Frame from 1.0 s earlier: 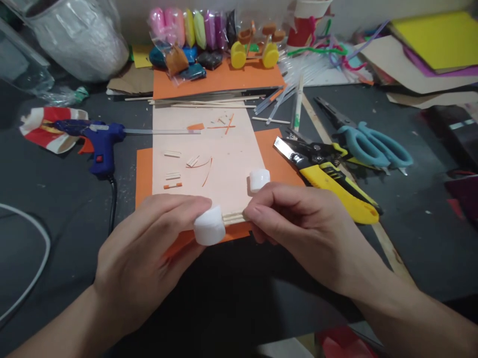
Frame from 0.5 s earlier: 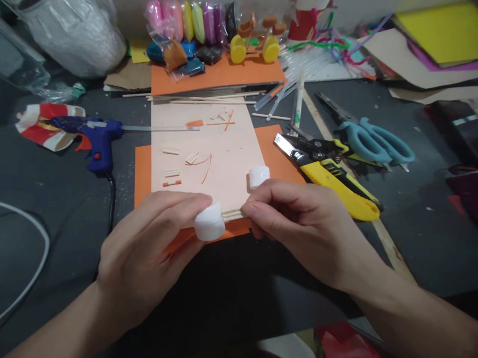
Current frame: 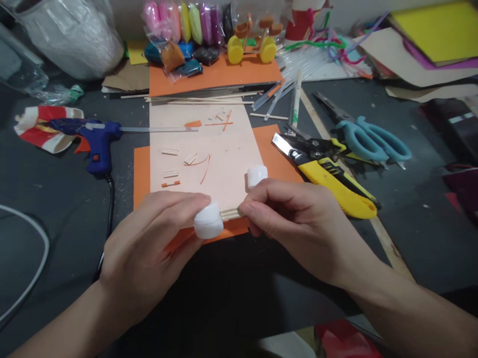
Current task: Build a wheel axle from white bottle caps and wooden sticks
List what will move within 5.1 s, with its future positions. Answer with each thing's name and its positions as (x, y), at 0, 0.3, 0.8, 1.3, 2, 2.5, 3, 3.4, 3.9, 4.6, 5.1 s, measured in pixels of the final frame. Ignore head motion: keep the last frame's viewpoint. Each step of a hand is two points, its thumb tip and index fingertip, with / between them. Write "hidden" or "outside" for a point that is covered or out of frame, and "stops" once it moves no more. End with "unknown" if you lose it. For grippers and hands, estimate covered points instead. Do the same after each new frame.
white bottle-cap wheel with wooden sticks: (211, 219) (211, 218) (207, 212) (206, 209) (213, 224) (227, 226) (211, 220) (214, 226) (217, 226) (197, 205) (204, 207)
left hand: (201, 218)/(209, 203) (202, 221)/(211, 202) (201, 218)/(204, 197) (206, 224)/(210, 191) (205, 202)/(232, 247) (218, 253)/(219, 202) (211, 234)/(207, 199) (206, 239)/(210, 205) (203, 240)/(213, 207) (205, 218)/(199, 189) (194, 191)/(217, 219)
right hand: (239, 202)/(253, 229) (240, 202)/(254, 229) (247, 184)/(256, 213) (246, 202)/(246, 191) (235, 243)/(231, 187) (224, 251)/(225, 216) (257, 249)/(258, 214) (244, 217)/(254, 236) (240, 218)/(249, 235) (262, 188)/(258, 201) (220, 233)/(224, 189)

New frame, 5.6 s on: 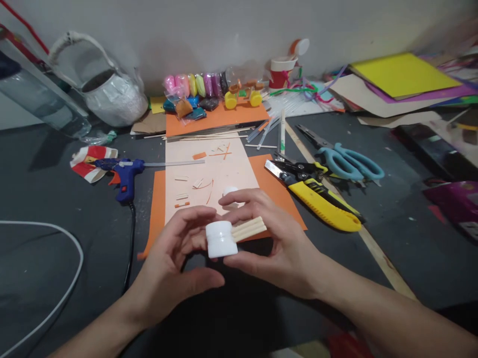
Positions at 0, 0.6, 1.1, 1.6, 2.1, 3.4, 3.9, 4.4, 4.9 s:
white bottle-cap wheel with wooden sticks: (223, 238) (205, 221) stops
white bottle-cap wheel: (231, 192) (231, 192) (239, 214) (237, 226) (237, 227) (234, 220) (231, 216) (238, 214) (248, 210)
left hand: (222, 262)/(216, 217) (201, 229)/(203, 212) (205, 225)/(207, 215) (208, 230)/(208, 211) (212, 229)/(212, 212) (209, 225)/(210, 211) (209, 225)/(211, 212) (210, 226)/(208, 208) (176, 208)/(181, 199)
right hand: (220, 257)/(222, 227) (239, 208)/(237, 189) (247, 217)/(242, 207) (241, 224)/(239, 211) (241, 225)/(240, 210) (242, 222)/(237, 211) (241, 220)/(236, 209) (246, 218)/(243, 208) (251, 212)/(249, 205)

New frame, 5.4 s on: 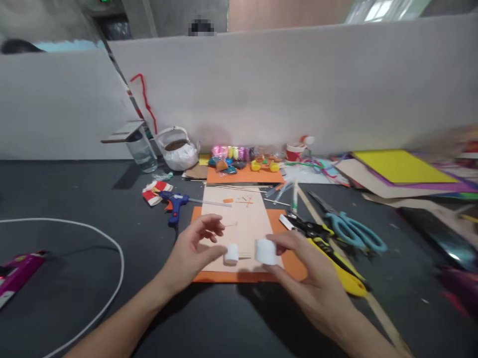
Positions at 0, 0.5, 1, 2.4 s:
white bottle-cap wheel: (265, 252) (216, 237) (190, 245) (193, 224)
blue hot glue gun: (176, 203) (176, 203) (177, 199) (225, 186)
left hand: (226, 244)/(223, 222) (212, 252)/(212, 228) (190, 253)/(188, 234) (194, 230)/(191, 220)
right hand: (272, 256)/(269, 244) (229, 234)/(223, 214) (170, 208)/(178, 210) (221, 194)/(229, 204)

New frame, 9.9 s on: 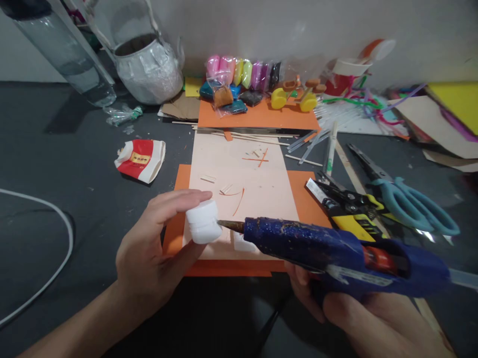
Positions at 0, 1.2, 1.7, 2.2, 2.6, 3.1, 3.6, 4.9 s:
blue hot glue gun: (344, 261) (345, 260) (345, 260) (344, 259) (340, 259) (339, 262) (345, 260) (344, 247)
right hand: (298, 269)/(309, 302) (301, 282)/(301, 298) (305, 279)/(309, 308) (301, 278)/(305, 300) (302, 280)/(304, 303) (307, 286)/(312, 316) (301, 285)/(311, 310) (302, 264)/(308, 287)

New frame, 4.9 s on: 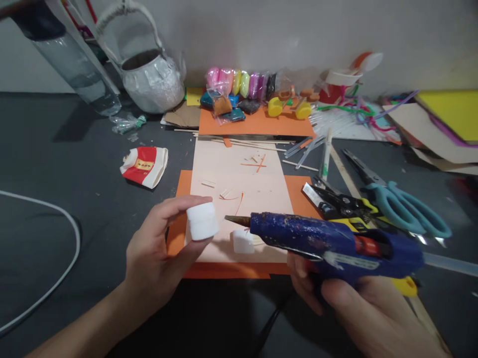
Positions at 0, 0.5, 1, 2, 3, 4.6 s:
white bottle-cap wheel: (202, 221) (168, 260) hidden (216, 244) (295, 236) (279, 246)
blue hot glue gun: (336, 249) (296, 179) (168, 157) (146, 162) stops
left hand: (205, 232)/(197, 202) (181, 270)/(145, 239) unknown
right hand: (295, 264)/(303, 286) (288, 182)/(270, 253) (128, 147)/(134, 163) (244, 276)/(244, 226) (300, 246)/(304, 238) (288, 254)/(273, 241)

